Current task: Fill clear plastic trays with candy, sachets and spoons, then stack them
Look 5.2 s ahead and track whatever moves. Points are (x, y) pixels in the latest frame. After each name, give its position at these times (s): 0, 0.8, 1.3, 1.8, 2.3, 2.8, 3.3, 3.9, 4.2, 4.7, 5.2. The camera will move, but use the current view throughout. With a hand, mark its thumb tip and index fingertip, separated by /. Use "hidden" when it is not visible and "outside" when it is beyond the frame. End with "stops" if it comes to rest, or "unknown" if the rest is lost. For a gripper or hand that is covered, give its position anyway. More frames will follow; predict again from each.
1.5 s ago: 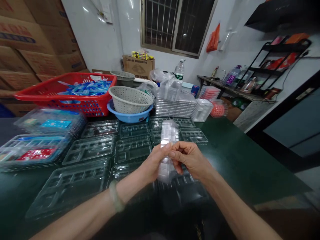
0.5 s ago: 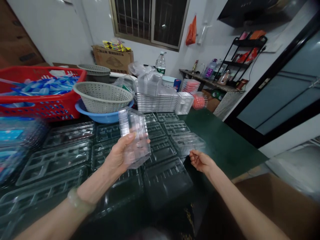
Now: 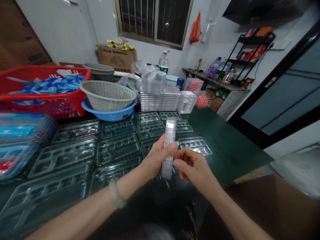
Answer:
stack of clear plastic trays: (169, 148) (154, 133) (160, 138) (185, 146) hidden hidden hidden hidden hidden hidden hidden
clear plastic tray: hidden (218, 170) (207, 166) (206, 163) stops
clear plastic tray: hidden hidden hidden hidden (206, 114) (195, 118) stops
stack of clear plastic trays: hidden hidden hidden hidden hidden hidden (185, 95) (185, 94) (188, 96) (206, 90) (200, 111)
left hand: (175, 144)/(177, 146) (156, 131)/(161, 126) (164, 134)/(168, 132) (185, 139)/(182, 135) (172, 120)/(169, 119) (132, 111)/(131, 110) (174, 100)/(180, 88) (188, 98)/(189, 94) (188, 98)/(188, 95) (185, 100)/(189, 98) (194, 95)/(193, 91)
right hand: (173, 160)/(175, 161) (233, 183)/(233, 189) (214, 177)/(217, 188) (192, 156)/(192, 163) (214, 125)/(215, 128) (197, 123)/(196, 125) (184, 101)/(193, 92) (182, 98)/(188, 91) (184, 100)/(195, 93) (199, 93)/(215, 79) (201, 103)/(207, 89)

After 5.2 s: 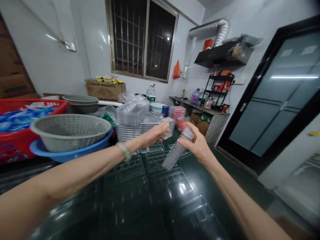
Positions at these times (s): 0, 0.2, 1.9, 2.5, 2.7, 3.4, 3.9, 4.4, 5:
stack of clear plastic trays: (178, 148) (154, 162) (76, 219) (91, 212) (108, 205) (117, 169) (121, 176) (143, 200) (156, 199)
clear plastic tray: hidden hidden hidden hidden hidden (203, 167) (190, 162) stops
left hand: (171, 129)/(172, 123) (162, 162)/(167, 145) (68, 225)/(112, 182) (97, 227)/(117, 200) (110, 230)/(130, 188) (111, 168)/(129, 161) (124, 177)/(133, 172) (149, 196)/(157, 221) (158, 191)/(168, 231)
right hand: (178, 140)/(184, 123) (158, 141)/(165, 129) (80, 214)/(97, 211) (98, 204)/(104, 210) (115, 211)/(117, 223) (213, 170)/(216, 173) (195, 163)/(195, 169) (145, 212)/(148, 215) (162, 204)/(166, 207)

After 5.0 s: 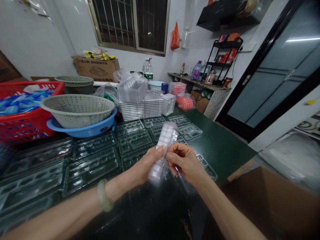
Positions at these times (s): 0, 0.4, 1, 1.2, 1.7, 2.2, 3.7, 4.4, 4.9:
stack of clear plastic trays: (163, 153) (168, 154) (153, 141) (155, 142) (179, 158) (181, 151) (183, 154) (146, 137) (157, 135)
clear plastic tray: hidden hidden hidden hidden hidden (203, 163) (221, 153) stops
left hand: (164, 146)/(174, 169) (172, 156)/(174, 146) (154, 139)/(162, 138) (157, 139)/(163, 139) (186, 159)/(189, 157) (189, 157)/(191, 150) (194, 164)/(186, 145) (145, 132)/(153, 133) (158, 127)/(162, 130)
right hand: (168, 154)/(171, 157) (177, 162)/(181, 170) (211, 147)/(212, 150) (210, 145)/(213, 151) (182, 167)/(182, 172) (208, 172)/(209, 179) (183, 167)/(191, 178) (198, 113)/(196, 114) unknown

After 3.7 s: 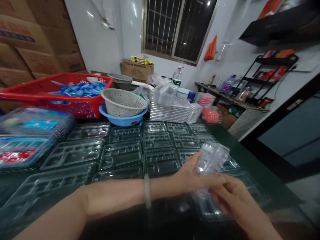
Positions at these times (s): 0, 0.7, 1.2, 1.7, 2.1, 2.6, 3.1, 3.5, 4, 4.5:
stack of clear plastic trays: (210, 167) (171, 139) (182, 140) (219, 153) (220, 148) hidden hidden hidden hidden hidden
clear plastic tray: hidden (225, 130) (222, 129) (219, 127) stops
clear plastic tray: hidden hidden hidden hidden hidden (240, 134) (231, 141) stops
left hand: (225, 182)/(215, 159) (172, 134)/(177, 137) (185, 132)/(187, 137) unknown
right hand: (209, 180)/(215, 195) (225, 128)/(223, 129) unknown

